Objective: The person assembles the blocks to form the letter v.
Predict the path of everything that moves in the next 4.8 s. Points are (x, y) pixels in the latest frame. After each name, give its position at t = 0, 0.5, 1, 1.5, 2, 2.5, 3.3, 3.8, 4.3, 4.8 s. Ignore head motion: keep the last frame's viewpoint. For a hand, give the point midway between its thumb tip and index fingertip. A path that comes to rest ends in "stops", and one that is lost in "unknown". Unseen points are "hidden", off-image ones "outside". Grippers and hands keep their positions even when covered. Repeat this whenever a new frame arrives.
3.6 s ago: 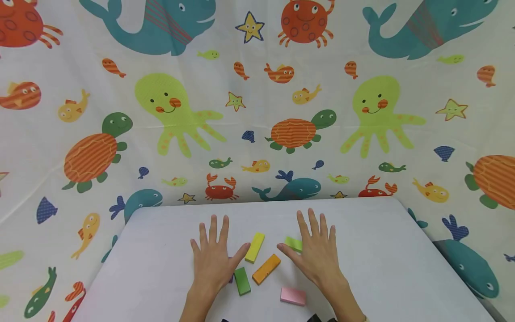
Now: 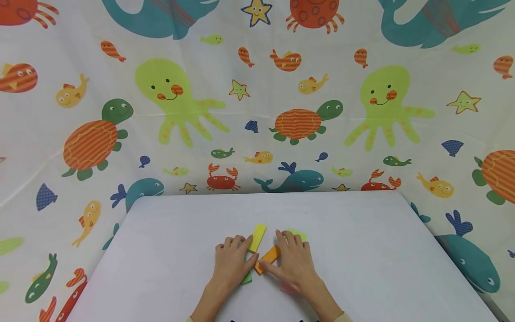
left hand: (250, 247) (250, 249) (250, 250) (250, 250) (250, 251) (250, 251) (248, 253) (250, 257) (252, 259) (252, 260)
right hand: (263, 248) (263, 253) (262, 259) (262, 259) (263, 257) (263, 258) (264, 258) stops

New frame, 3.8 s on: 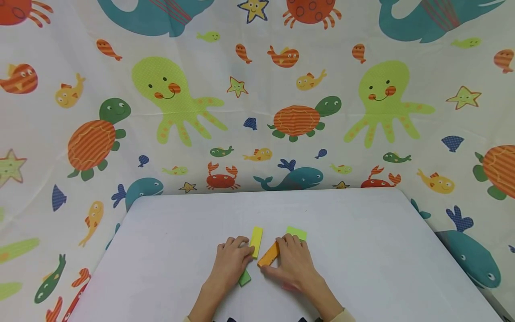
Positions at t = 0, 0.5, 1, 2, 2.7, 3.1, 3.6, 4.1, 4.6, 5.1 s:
yellow block: (255, 242) (257, 245) (257, 245) (257, 246) (256, 250) (256, 251) (256, 253) stops
left hand: (249, 255) (251, 258) (252, 259) (254, 257) (254, 260) (255, 263) (254, 268) (255, 270) (256, 263) (254, 261)

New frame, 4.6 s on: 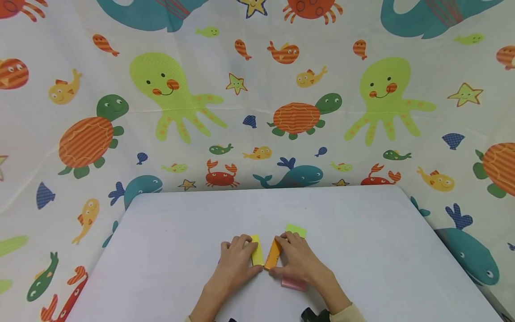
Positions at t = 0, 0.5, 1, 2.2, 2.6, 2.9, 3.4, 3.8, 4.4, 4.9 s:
yellow block: (257, 250) (257, 251) (256, 252) (254, 261) (257, 264) stops
orange block: (273, 254) (273, 254) (273, 254) (274, 260) (275, 264) stops
left hand: (256, 258) (253, 256) (253, 256) (252, 264) (255, 267) stops
right hand: (268, 256) (269, 255) (269, 257) (270, 262) (271, 266) stops

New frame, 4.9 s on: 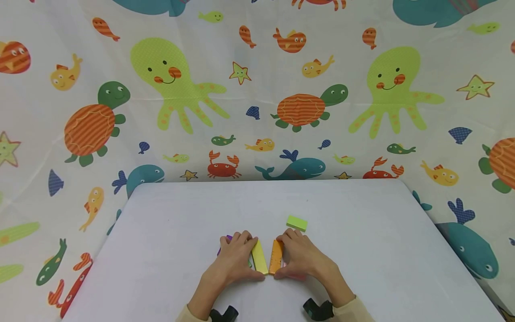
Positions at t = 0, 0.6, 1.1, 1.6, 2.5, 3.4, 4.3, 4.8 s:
pink block: (295, 277) (295, 277) (290, 269) (292, 271) (292, 268) (295, 257) stops
right hand: (270, 259) (271, 260) (274, 258) (279, 258) (284, 266) (288, 260) stops

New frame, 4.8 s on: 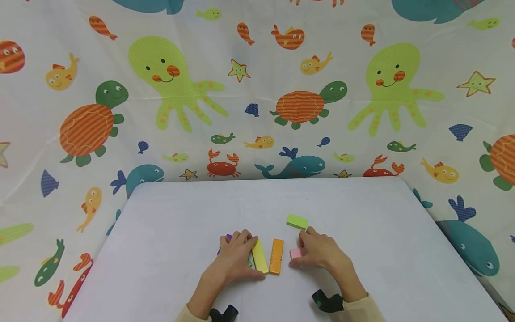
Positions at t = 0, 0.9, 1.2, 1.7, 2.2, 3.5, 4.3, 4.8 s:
pink block: (298, 254) (299, 249) (299, 243) (299, 241) (299, 241) (292, 232) (284, 228) (282, 228)
right hand: (291, 258) (297, 251) (299, 243) (298, 247) (297, 246) (288, 234) (280, 230) (278, 229)

